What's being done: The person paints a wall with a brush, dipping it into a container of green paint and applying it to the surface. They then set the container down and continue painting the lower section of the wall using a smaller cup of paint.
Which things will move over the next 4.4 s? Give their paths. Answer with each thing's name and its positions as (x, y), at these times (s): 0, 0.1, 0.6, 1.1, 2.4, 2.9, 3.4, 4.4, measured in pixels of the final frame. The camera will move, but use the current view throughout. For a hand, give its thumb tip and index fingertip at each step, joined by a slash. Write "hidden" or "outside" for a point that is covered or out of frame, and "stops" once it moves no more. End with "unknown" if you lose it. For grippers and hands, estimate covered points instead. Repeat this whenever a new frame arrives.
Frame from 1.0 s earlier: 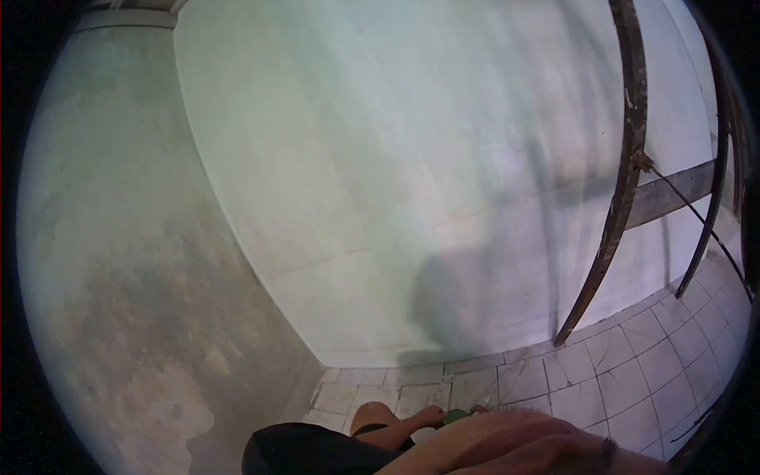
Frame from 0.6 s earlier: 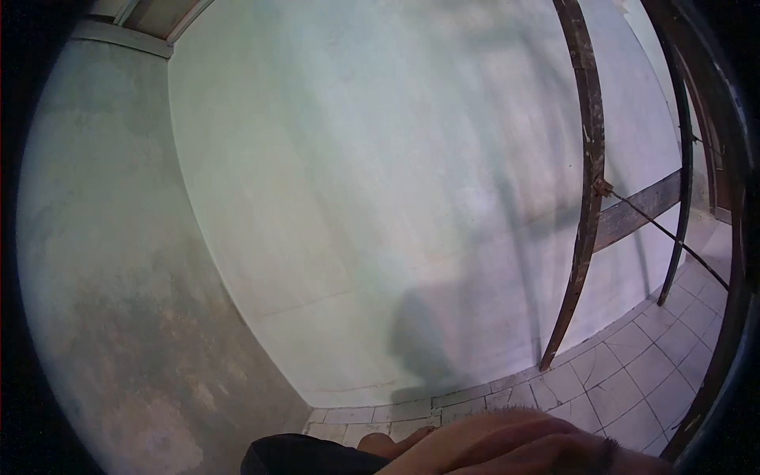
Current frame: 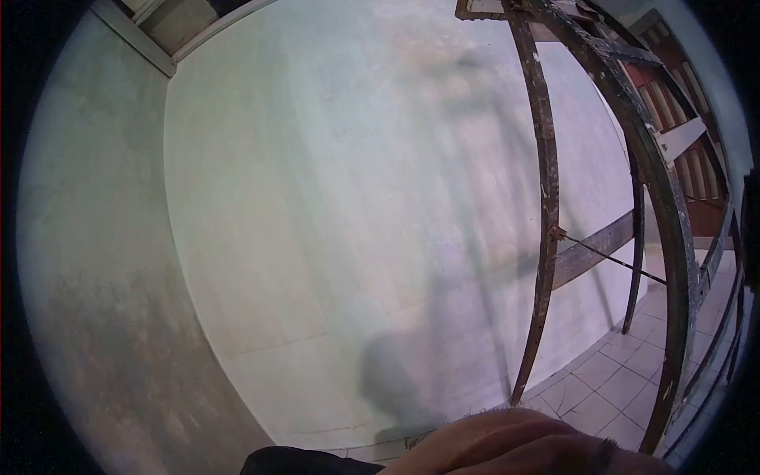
small cup of green paint: hidden hidden (432, 449) (432, 467) (379, 446) (377, 447) (385, 453) (389, 454)
paintbrush with pale handle: hidden hidden (460, 438) (453, 450) (408, 406) (383, 431) (384, 448) (389, 448)
left hand: (437, 450)/(433, 447) (438, 450)/(434, 445) (445, 459)/(439, 445) outside/(426, 459) (385, 459)/(368, 436) (382, 460)/(367, 435) (390, 465)/(379, 441) (394, 467)/(380, 442)
right hand: (444, 438)/(447, 430) (444, 439)/(447, 430) (445, 445)/(453, 439) (444, 454)/(450, 452) (417, 402)/(417, 398) (390, 431)/(384, 425) (386, 452)/(382, 446) (392, 451)/(385, 445)

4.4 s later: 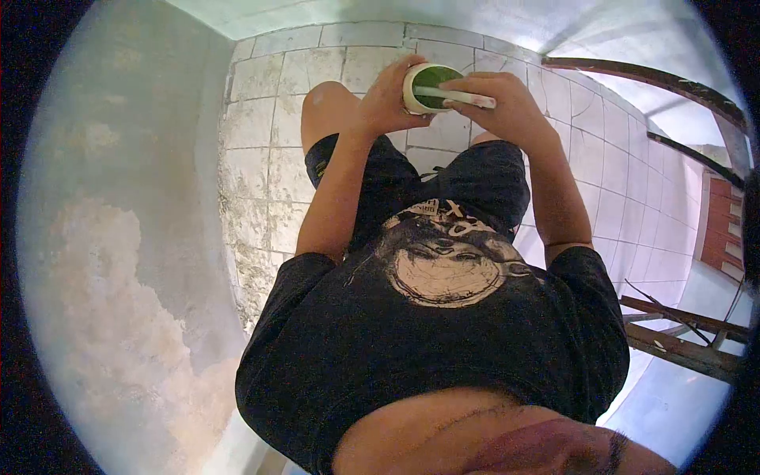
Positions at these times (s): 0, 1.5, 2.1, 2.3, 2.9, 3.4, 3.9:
small cup of green paint: (431, 89) (427, 89) (439, 73) (436, 75) (435, 77) (439, 78) (433, 86)
paintbrush with pale handle: (455, 96) (476, 103) (494, 95) (495, 87) (496, 85) (502, 87) (478, 103)
left hand: (432, 116)/(422, 61) (430, 117)/(418, 60) (443, 103)/(426, 44) (441, 108)/(427, 43) (438, 109)/(426, 45) (440, 108)/(427, 45) (428, 117)/(427, 64)
right hand: (458, 106)/(448, 86) (478, 118)/(480, 98) (504, 110)/(507, 102) (515, 108)/(512, 95) (521, 107)/(515, 90) (520, 107)/(520, 94) (493, 116)/(485, 95)

